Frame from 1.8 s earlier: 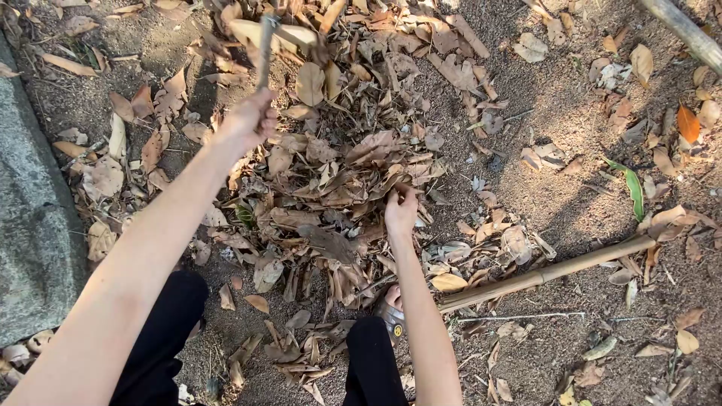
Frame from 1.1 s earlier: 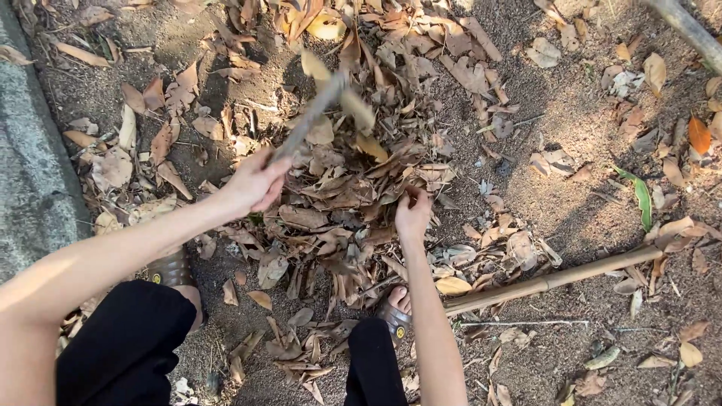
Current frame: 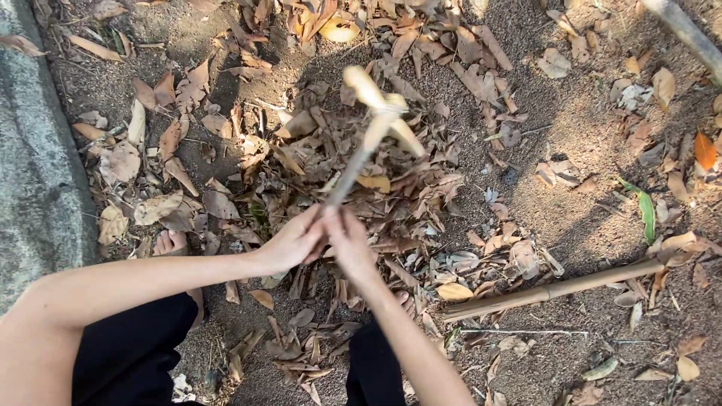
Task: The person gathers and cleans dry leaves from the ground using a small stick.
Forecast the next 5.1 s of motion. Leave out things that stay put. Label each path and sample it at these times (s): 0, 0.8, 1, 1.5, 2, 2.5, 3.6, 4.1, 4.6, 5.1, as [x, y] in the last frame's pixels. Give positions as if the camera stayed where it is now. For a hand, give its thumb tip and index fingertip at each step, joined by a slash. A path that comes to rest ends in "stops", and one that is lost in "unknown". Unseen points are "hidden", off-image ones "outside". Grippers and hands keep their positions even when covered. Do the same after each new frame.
small wooden T-shaped hand rake: [368, 144] [417, 202] [403, 197] [389, 145] [455, 164] [346, 115] [401, 205] [367, 132] [481, 168] [378, 155]
pile of dry brown leaves: [344, 180] [348, 166] [342, 162] [330, 123] [335, 144] [295, 115] [347, 171] [309, 100] [318, 142] [321, 123]
left hand: [325, 220]/[332, 222] [285, 228]/[279, 181] [285, 186]/[270, 161] [293, 148]/[296, 103] [240, 121]/[234, 120] [272, 152]/[242, 134] [307, 238]/[286, 171] [271, 174]/[272, 161] [212, 121]/[217, 112] [273, 122]/[288, 139]
right hand: [328, 207]/[319, 213] [399, 217]/[392, 213] [380, 218]/[379, 219] [367, 230]/[373, 207] [440, 174]/[434, 178] [343, 154]/[342, 164] [373, 223]/[363, 222] [343, 217]/[338, 211] [442, 187]/[436, 192] [344, 164]/[337, 173]

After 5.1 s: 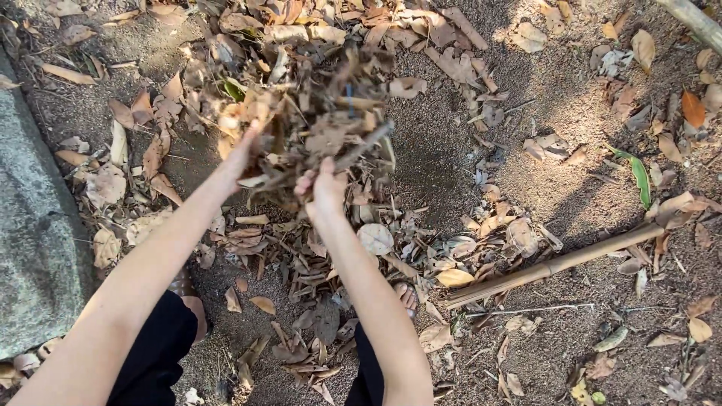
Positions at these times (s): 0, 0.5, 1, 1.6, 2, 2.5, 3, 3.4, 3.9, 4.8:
small wooden T-shaped hand rake: [363, 144] [354, 104] [450, 135] [323, 73] [298, 126] [323, 50] [203, 89] [300, 124] [467, 101] [395, 123]
pile of dry brown leaves: [305, 118] [292, 95] [320, 149] [291, 105] [289, 160] [311, 160] [311, 160] [320, 175] [341, 173] [325, 128]
left hand: [254, 123]/[273, 139] [279, 132]/[255, 82] [226, 180]/[222, 142] [296, 170]/[284, 154] [250, 189]/[247, 184] [290, 215]/[268, 176] [284, 218]/[279, 184] [247, 186]/[248, 169] [241, 164]/[209, 139] [309, 115]/[251, 77]
right hand: [330, 158]/[324, 168] [332, 186]/[332, 185] [420, 164]/[417, 169] [302, 107]/[301, 115] [337, 178]/[340, 180] [285, 84]/[284, 87] [215, 149]/[226, 144] [340, 158]/[338, 153] [452, 149]/[454, 156] [375, 186]/[373, 193]

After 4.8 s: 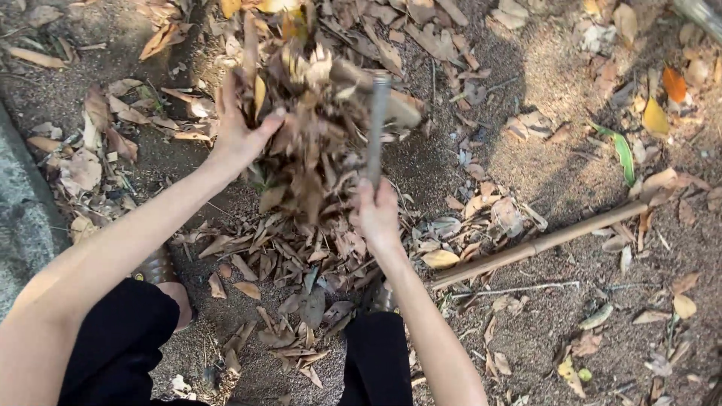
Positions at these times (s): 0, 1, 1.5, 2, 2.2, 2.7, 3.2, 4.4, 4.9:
small wooden T-shaped hand rake: [377, 118] [356, 162] [431, 155] [362, 120] [340, 133] [355, 66] [297, 84] [371, 162] [415, 109]
pile of dry brown leaves: [305, 124] [296, 120] [298, 110] [295, 96] [286, 99] [300, 110] [289, 106] [327, 132] [315, 143]
left hand: [288, 111]/[226, 70] [276, 201]/[312, 189] [279, 160]/[230, 93] [258, 135]/[224, 120] [279, 135]/[260, 119] [206, 98]/[202, 86] [275, 125]/[252, 105] [313, 164]/[286, 103] [230, 170]/[267, 136]
right hand: [357, 182]/[356, 190] [353, 180]/[337, 185] [427, 168]/[418, 168] [335, 146]/[330, 153] [317, 179]/[311, 192] [333, 136]/[337, 141] [320, 134]/[326, 136] [361, 180]/[349, 189] [402, 182]/[398, 194]

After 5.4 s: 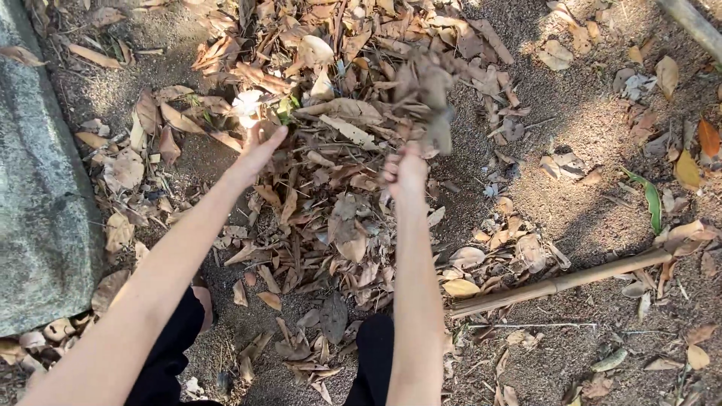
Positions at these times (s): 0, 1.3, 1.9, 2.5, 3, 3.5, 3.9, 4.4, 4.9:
small wooden T-shaped hand rake: [432, 127] [436, 175] [448, 138] [362, 120] [472, 142] [392, 170] [392, 146] [515, 166] [444, 107]
pile of dry brown leaves: [338, 152] [359, 182] [323, 126] [310, 115] [325, 141] [335, 159] [351, 123] [442, 205] [383, 191]
left hand: [288, 128]/[263, 119] [330, 265]/[367, 264] [277, 160]/[263, 109] [289, 123]/[259, 114] [256, 140]/[235, 82] [317, 204]/[282, 129] [362, 170]/[322, 101] [401, 243]/[423, 197] [236, 111]/[219, 100]
right hand: [415, 143]/[401, 151] [408, 186]/[397, 190] [415, 181]/[404, 189] [342, 162]/[335, 173] [447, 182]/[440, 190] [362, 197]/[367, 190] [370, 208]/[363, 216] [498, 216]/[497, 230] [421, 130]/[410, 141]

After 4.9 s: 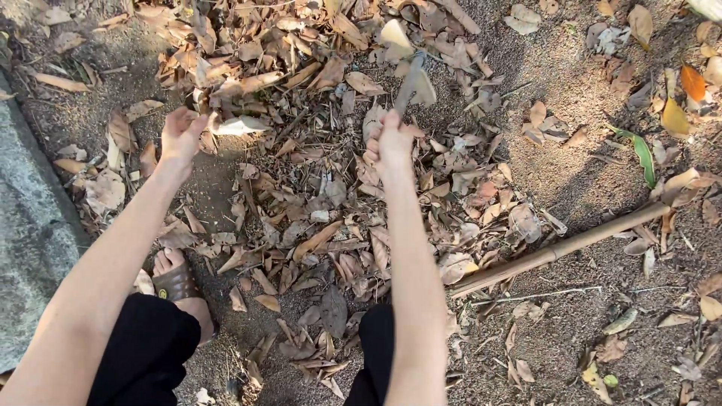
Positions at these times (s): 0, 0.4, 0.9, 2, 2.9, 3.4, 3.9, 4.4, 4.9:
small wooden T-shaped hand rake: [408, 83] [397, 64] [322, 106] [227, 109] [259, 77] [270, 101] [277, 139] [356, 95] [393, 154]
pile of dry brown leaves: [350, 180] [350, 180] [299, 108] [267, 109] [295, 144] [298, 150] [304, 163] [315, 175] [319, 176]
left hand: [204, 117]/[186, 109] [214, 121]/[196, 114] [239, 146]/[227, 138] [242, 148]/[262, 147] [268, 129]/[276, 126] [264, 181]/[268, 175] [295, 192]/[302, 202] [292, 184]/[296, 178] [290, 228]/[248, 160]
right hand: [390, 110]/[380, 122] [362, 80]/[347, 94] [327, 157]/[334, 167] [324, 173]/[317, 167] [354, 173]/[348, 165] [380, 167]/[380, 161] [393, 163]/[394, 157] [359, 158]/[357, 160] [371, 178]/[364, 188]

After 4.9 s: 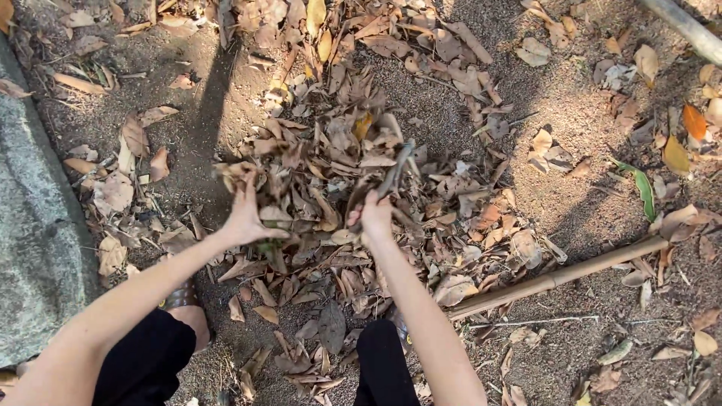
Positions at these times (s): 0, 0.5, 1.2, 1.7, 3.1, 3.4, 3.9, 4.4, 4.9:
small wooden T-shaped hand rake: [396, 169] [351, 198] [462, 189] [478, 142] [414, 146] [350, 164] [422, 133] [301, 126] [380, 163]
pile of dry brown leaves: [322, 186] [318, 180] [422, 178] [356, 199] [356, 199] [319, 161] [337, 179] [280, 144] [346, 194]
left hand: [290, 236]/[253, 167] [295, 205]/[307, 193] [406, 240]/[416, 187] [316, 217]/[295, 162] [286, 211]/[227, 172] [315, 189]/[273, 135] [256, 159]/[212, 124] [279, 181]/[221, 132] [327, 230]/[322, 176]
right hand: [373, 191]/[365, 201] [330, 225]/[328, 235] [441, 222]/[446, 213] [437, 193]/[471, 175] [385, 166]/[382, 170] [326, 205]/[331, 205] [403, 149]/[402, 154] [302, 171]/[306, 166] [394, 215]/[392, 192]

